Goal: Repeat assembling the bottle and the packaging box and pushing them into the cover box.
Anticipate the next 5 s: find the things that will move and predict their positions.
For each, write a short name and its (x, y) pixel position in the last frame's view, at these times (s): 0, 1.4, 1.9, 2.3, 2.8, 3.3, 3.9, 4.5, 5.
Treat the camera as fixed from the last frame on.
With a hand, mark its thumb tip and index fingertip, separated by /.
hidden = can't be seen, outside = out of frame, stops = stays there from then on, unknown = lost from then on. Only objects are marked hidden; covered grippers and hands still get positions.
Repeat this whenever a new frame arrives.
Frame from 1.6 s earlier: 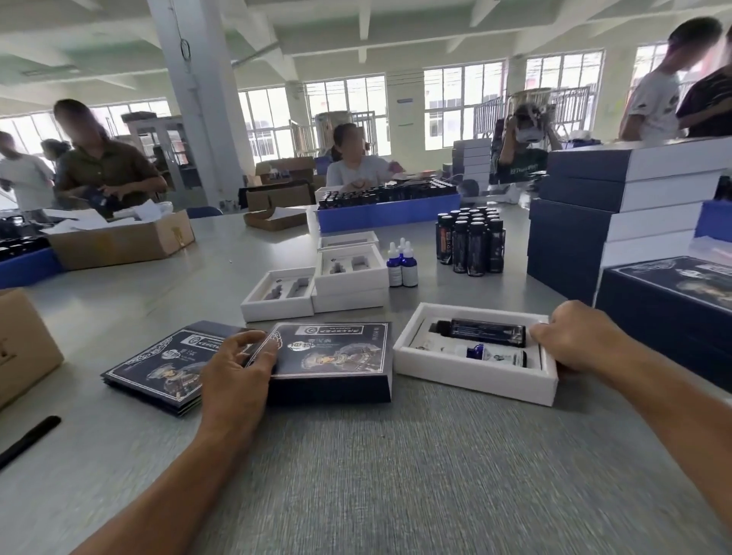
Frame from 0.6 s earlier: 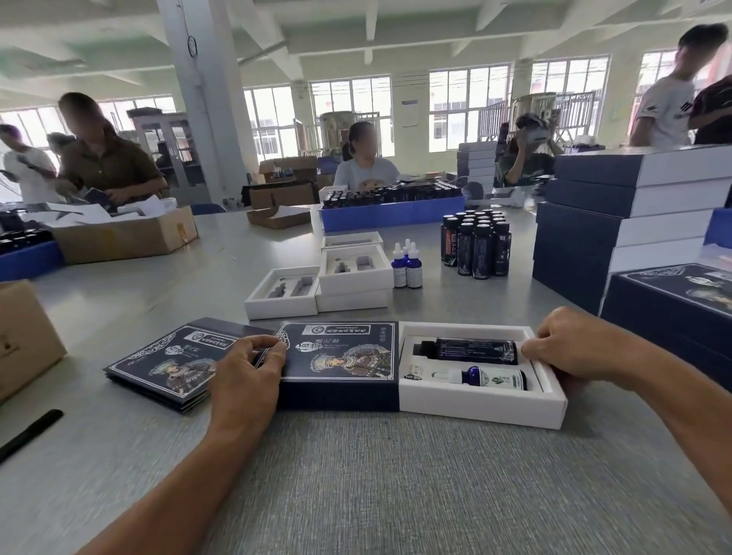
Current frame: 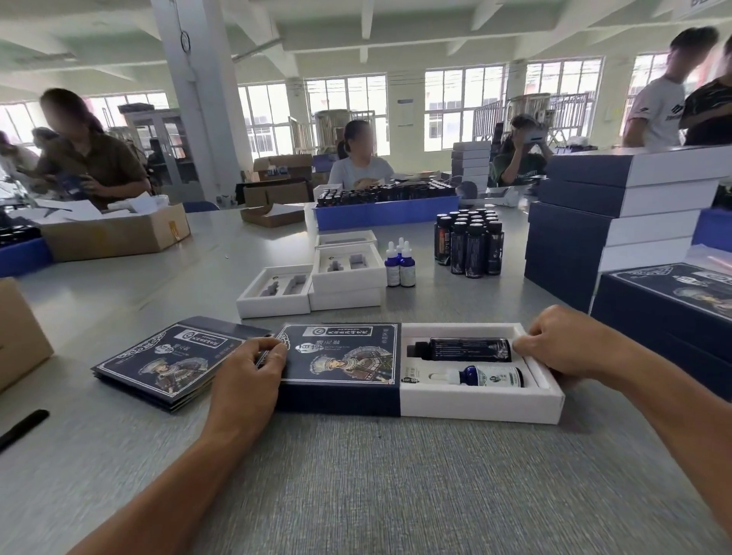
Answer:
navy printed cover box: (336, 366) hidden hidden hidden (665, 265) stops
white foam tray: (348, 266) (348, 266) (348, 266) (348, 266) (348, 266) (348, 266) (351, 265) (379, 321) (381, 361)
blue dropper bottle: (407, 268) (407, 268) (407, 268) (407, 268) (407, 268) (407, 268) (407, 265) (464, 298) (387, 335)

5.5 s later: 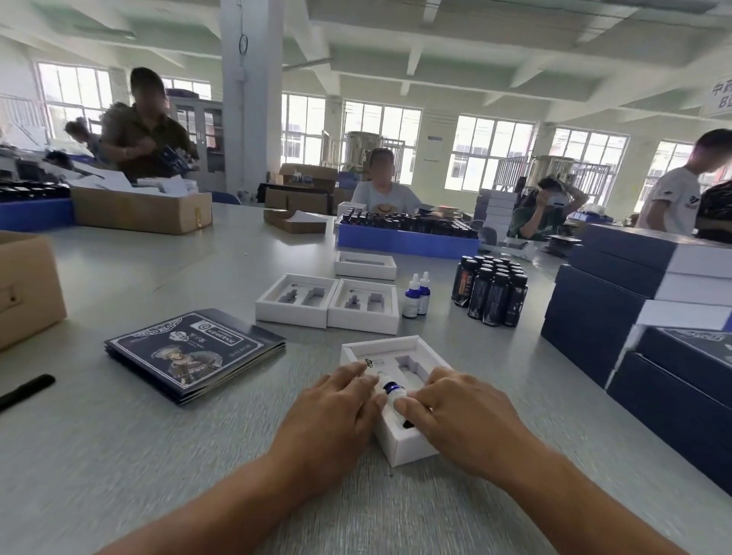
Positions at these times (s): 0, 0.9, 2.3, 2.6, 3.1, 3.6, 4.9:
white foam tray: (400, 395) (464, 374) (453, 375) (442, 376) (445, 378) (438, 382) (447, 406)
blue dropper bottle: (397, 398) (448, 388) (448, 388) (450, 395) (450, 396) (452, 407) (497, 399)
tall black bottle: hidden hidden (483, 330) (461, 365) (458, 368) (454, 374) (485, 373)
navy printed cover box: (194, 350) (194, 350) (194, 350) (194, 350) (194, 350) (194, 350) (347, 424)
left hand: (382, 394)/(378, 367) (479, 427)/(474, 370) (474, 423)/(460, 370) (473, 427)/(457, 372) (469, 429)/(455, 377) (480, 428)/(455, 385) (371, 369)/(367, 364)
right hand: (393, 394)/(400, 402) (499, 343)/(506, 349) (465, 348)/(489, 328) (456, 366)/(469, 339) (464, 373)/(465, 365) (474, 373)/(466, 371) (502, 380)/(519, 395)

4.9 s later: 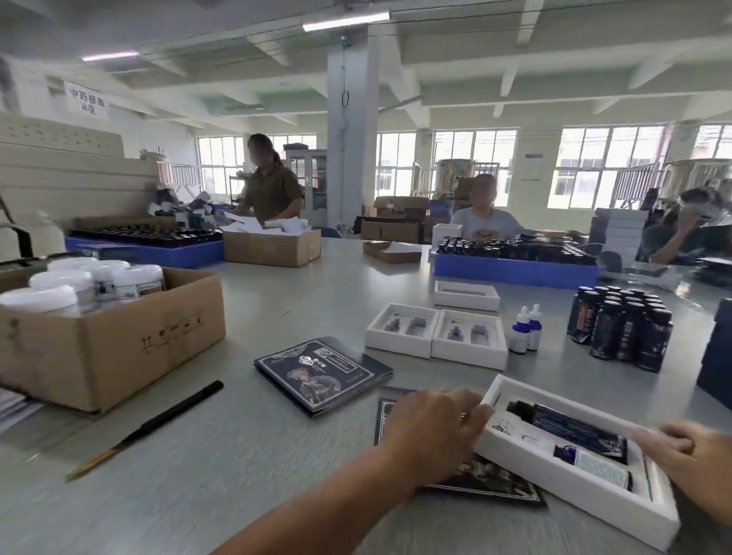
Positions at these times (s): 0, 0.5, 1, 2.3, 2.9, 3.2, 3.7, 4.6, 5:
white foam tray: (572, 455) (565, 454) (565, 448) (615, 441) (614, 445) (612, 446) (620, 436) (616, 424) (607, 441)
navy printed cover box: (457, 458) (444, 447) (461, 441) (453, 435) (422, 432) (428, 431) (425, 426) (420, 421) (418, 425)
left hand: (487, 403)/(480, 398) (416, 410)/(387, 395) (419, 389)/(407, 351) (399, 383)/(413, 369) (385, 385)/(396, 374) (412, 395)/(415, 364) (403, 389)/(408, 371) (402, 390)/(405, 370) (396, 393)/(400, 374)
right hand: (646, 433)/(671, 456) (621, 426)/(659, 479) (622, 420)/(652, 462) (702, 451)/(723, 480) (703, 452)/(728, 481) (701, 454)/(728, 485) (715, 447)/outside (711, 442)/outside (690, 454)/(724, 483)

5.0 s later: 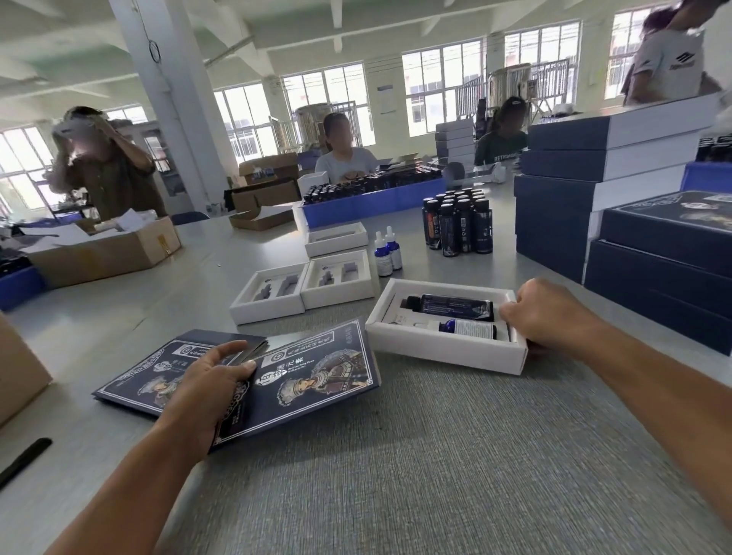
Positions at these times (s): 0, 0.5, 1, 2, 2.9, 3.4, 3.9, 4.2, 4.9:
white foam tray: (448, 325) (443, 349) (462, 355) (444, 361) hidden hidden hidden hidden hidden
navy printed cover box: (300, 380) (303, 383) (310, 387) (328, 386) hidden hidden hidden (626, 194) (626, 194)
left hand: (256, 362)/(257, 342) (250, 360)/(248, 341) (255, 357)/(256, 344) (292, 347)/(286, 328) unknown
right hand: (503, 310)/(522, 322) (479, 320)/(499, 335) (498, 329)/(506, 340) (437, 321)/(465, 346) unknown

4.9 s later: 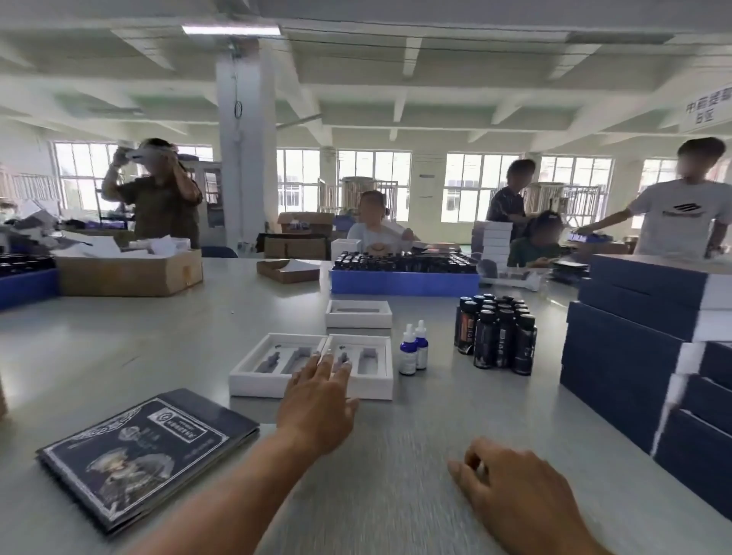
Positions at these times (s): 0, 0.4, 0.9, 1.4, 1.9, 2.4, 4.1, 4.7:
white foam tray: (358, 365) (373, 401) (378, 431) (389, 433) (407, 464) (398, 487) hidden (405, 486)
blue dropper bottle: (421, 348) (421, 348) (421, 348) (417, 345) (460, 378) (384, 491) hidden (409, 506)
tall black bottle: (523, 346) (523, 346) (523, 346) (523, 346) (523, 346) (523, 346) hidden (412, 469)
left hand: (358, 394)/(348, 350) (385, 458)/(382, 426) (401, 501)/(394, 484) (392, 490)/(399, 491) (429, 498)/(429, 490) (368, 443)/(376, 423) unknown
right hand: (442, 452)/(467, 470) (450, 443)/(468, 464) (431, 389)/(443, 381) (415, 364)/(419, 345) (448, 391)/(454, 387) (374, 481)/(374, 445) unknown

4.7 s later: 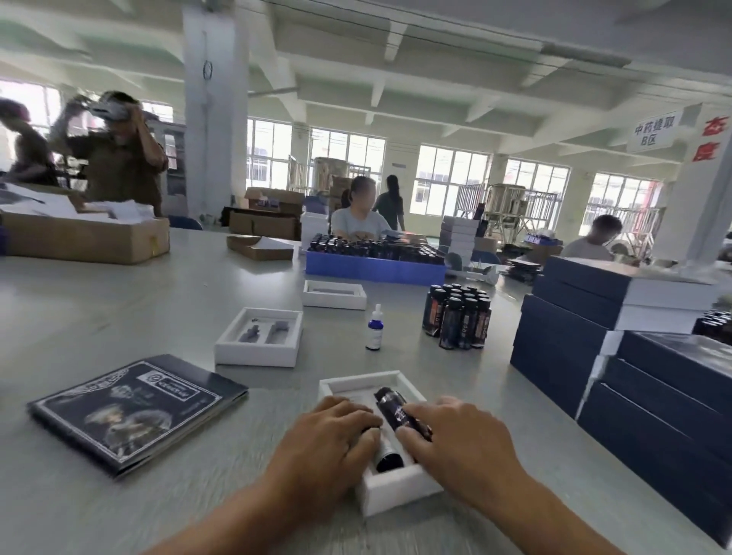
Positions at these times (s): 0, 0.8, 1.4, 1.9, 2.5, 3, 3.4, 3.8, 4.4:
white foam tray: (383, 437) (379, 450) (389, 469) (434, 470) (438, 472) (438, 461) (447, 454) (472, 448) (464, 447)
blue dropper bottle: (384, 454) (396, 470) (462, 477) stops
tall black bottle: (400, 414) (393, 458) (405, 543) stops
navy printed cover box: (137, 407) (137, 407) (150, 392) (312, 435) (312, 415) (324, 407) (300, 414) (283, 418) (284, 420)
left hand: (380, 427)/(390, 418) (409, 445)/(380, 441) (214, 388)/(189, 383) (310, 432)/(296, 417) (261, 422)/(255, 388) (285, 388)/(294, 378) (237, 396)/(246, 397) (228, 401)/(229, 391) (233, 411)/(235, 391)
right hand: (395, 421)/(399, 398) (431, 426)/(413, 403) (438, 433)/(442, 440) (480, 418)/(485, 428) (469, 427)/(496, 469) (474, 424)/(493, 467) (491, 424)/(509, 460) (537, 432)/(552, 454) (531, 433)/(545, 452)

